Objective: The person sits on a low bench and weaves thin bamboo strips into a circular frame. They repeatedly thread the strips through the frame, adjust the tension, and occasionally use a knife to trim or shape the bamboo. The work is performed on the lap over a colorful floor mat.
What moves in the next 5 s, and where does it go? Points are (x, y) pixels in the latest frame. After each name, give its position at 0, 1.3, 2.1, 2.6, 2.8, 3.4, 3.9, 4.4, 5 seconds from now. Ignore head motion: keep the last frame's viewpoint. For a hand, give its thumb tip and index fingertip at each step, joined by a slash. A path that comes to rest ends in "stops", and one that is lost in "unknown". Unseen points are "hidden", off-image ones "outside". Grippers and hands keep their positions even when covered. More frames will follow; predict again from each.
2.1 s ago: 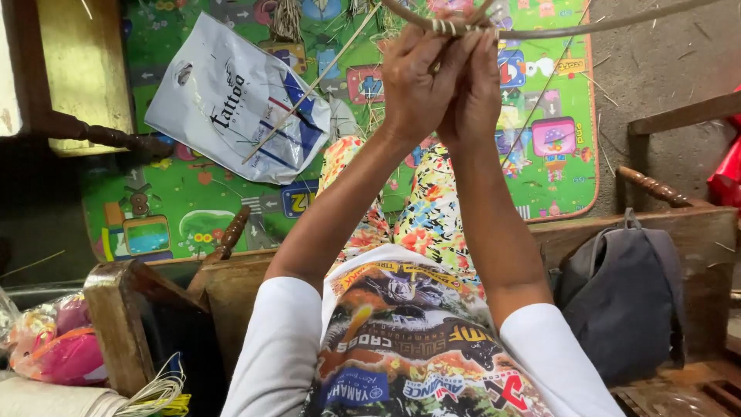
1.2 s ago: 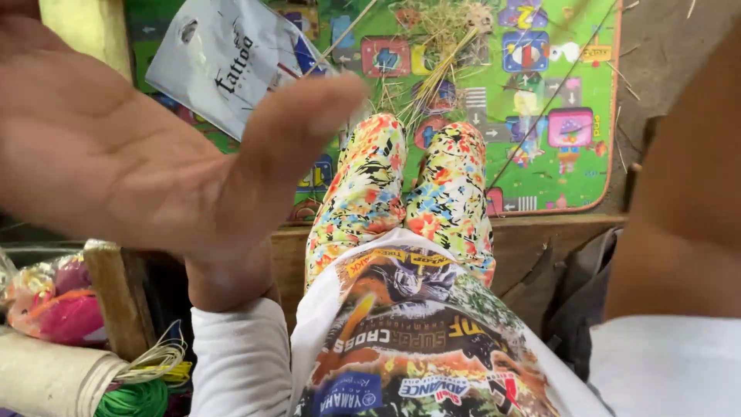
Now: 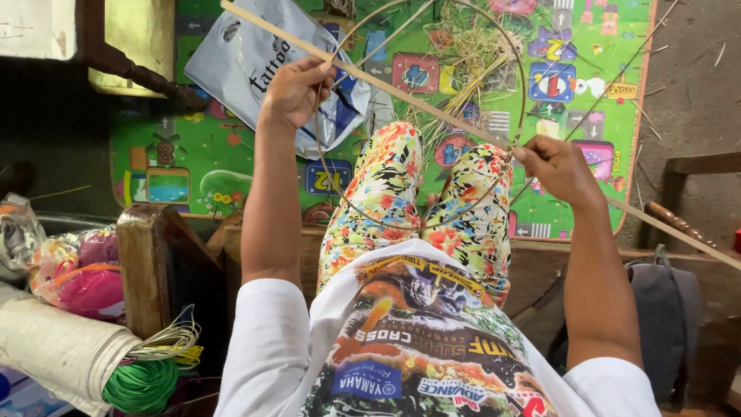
round bamboo hoop: (419, 110) (428, 167) (428, 169) (428, 168) (428, 167) (416, 163) (416, 163) (406, 161) (389, 152)
long flat bamboo strip: (480, 133) (511, 204) (514, 208) (519, 210) (519, 208) (521, 209) (522, 209) (533, 214) (531, 198)
left hand: (329, 67)/(334, 67) (358, 125)/(363, 124) (364, 125)/(358, 125) (362, 132)/(359, 126) (360, 132)/(358, 126) (350, 128)/(348, 123) (349, 126)/(347, 121) (341, 130)/(340, 123) (319, 132)/(317, 126)
right hand: (518, 153)/(522, 165) (526, 214)/(521, 217) (493, 210)/(503, 211) (497, 211)/(507, 216) (504, 208)/(510, 215) (554, 231)/(552, 229) (556, 233)/(555, 231) (554, 229)/(553, 229) (544, 208)/(545, 209)

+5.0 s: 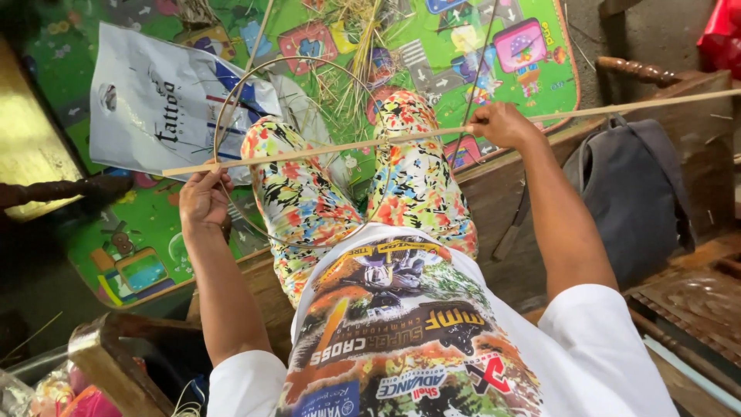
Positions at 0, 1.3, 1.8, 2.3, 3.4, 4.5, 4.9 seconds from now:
round bamboo hoop: (301, 151) (324, 148) (323, 148) (268, 77) (293, 159) (255, 143) (257, 155)
long flat bamboo strip: (452, 131) (441, 146) (500, 113) (456, 98) (396, 64) (357, 96) (170, 182)
left hand: (220, 168)/(216, 163) (238, 150)/(238, 144) (241, 161)/(239, 160) (260, 167)/(252, 168) (273, 148)/(270, 153) (285, 145)/(277, 144) (276, 151)/(272, 148)
right hand: (470, 134)/(473, 133) (485, 144)/(489, 149) (506, 119)/(507, 121) (461, 133)/(462, 127) (419, 137)/(426, 125) (380, 161)/(380, 122) (324, 211)/(309, 198)

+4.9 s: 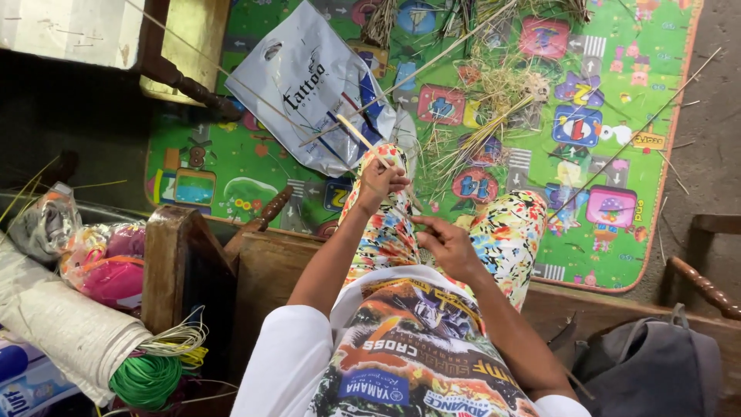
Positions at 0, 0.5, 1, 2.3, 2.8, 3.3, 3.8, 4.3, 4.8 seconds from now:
long flat bamboo strip: (324, 141) (344, 150) (372, 173) hidden hidden hidden hidden hidden hidden
right hand: (420, 235)/(413, 218) (411, 222)/(408, 207) (413, 207)/(414, 199) (459, 238)/(476, 220) (468, 229)/(481, 218) (495, 220)/(528, 200) (455, 282)/(462, 252) (491, 218)/(526, 200) (484, 220)/(516, 200)

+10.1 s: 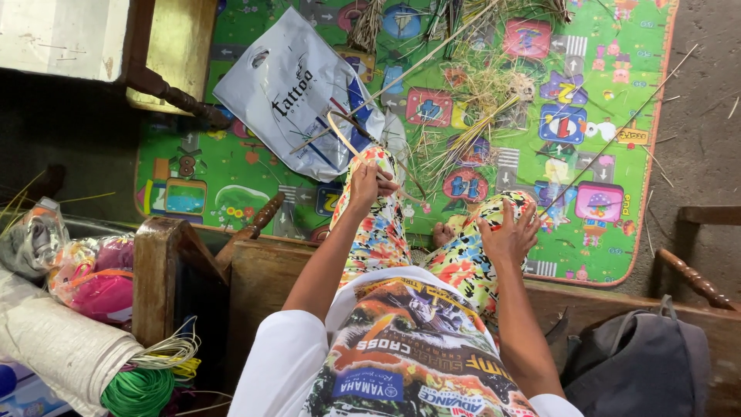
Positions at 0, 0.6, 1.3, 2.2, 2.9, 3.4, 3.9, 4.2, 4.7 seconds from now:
round bamboo hoop: (375, 159) (379, 159) (379, 163) (447, 177) (499, 149) (473, 168) (467, 174) (461, 169) (487, 157)
left hand: (372, 162)/(378, 171) (373, 160)/(379, 171) (372, 162)/(380, 172) (360, 149)/(372, 154) (381, 134)/(388, 154) (376, 142)/(389, 150) (378, 157)/(382, 161) (383, 172)/(382, 173) (371, 174)/(370, 172)
right hand: (478, 222)/(506, 202) (479, 221)/(506, 202) (481, 220)/(509, 202) (521, 216)/(534, 195) (577, 211)/(557, 221) (555, 211)/(544, 213) (528, 223)/(535, 211) (511, 224)/(519, 211) (511, 221)/(513, 216)

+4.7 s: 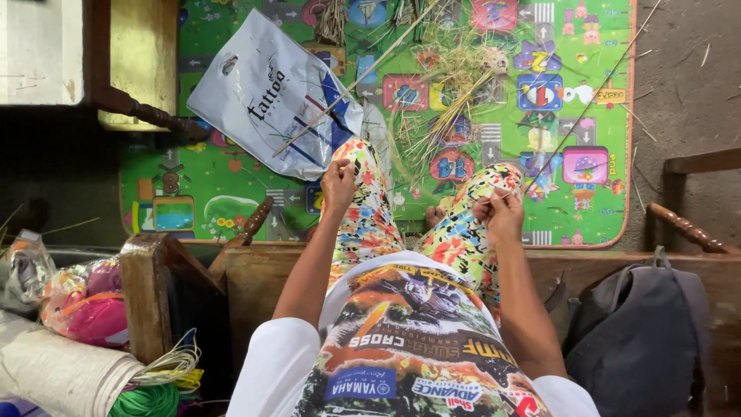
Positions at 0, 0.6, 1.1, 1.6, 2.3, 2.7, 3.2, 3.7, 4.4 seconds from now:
round bamboo hoop: (463, 133) (508, 130) (501, 124) (486, 127) (439, 148) (437, 150) (436, 153) (471, 135) (525, 122)
left hand: (349, 165)/(349, 163) (355, 171)/(356, 169) (342, 175)/(344, 174) (348, 170)/(352, 171) (355, 160)/(358, 164) (353, 160)/(357, 164) (353, 163)/(356, 164) (357, 171)/(358, 169) (414, 189)/(413, 182)
right hand: (495, 194)/(497, 188) (514, 204)/(514, 201) (504, 201)/(506, 197) (501, 200)/(503, 194) (473, 214)/(475, 206) (473, 216)/(476, 208) (474, 218)/(477, 209) (503, 215)/(504, 206) (519, 217)/(518, 206)

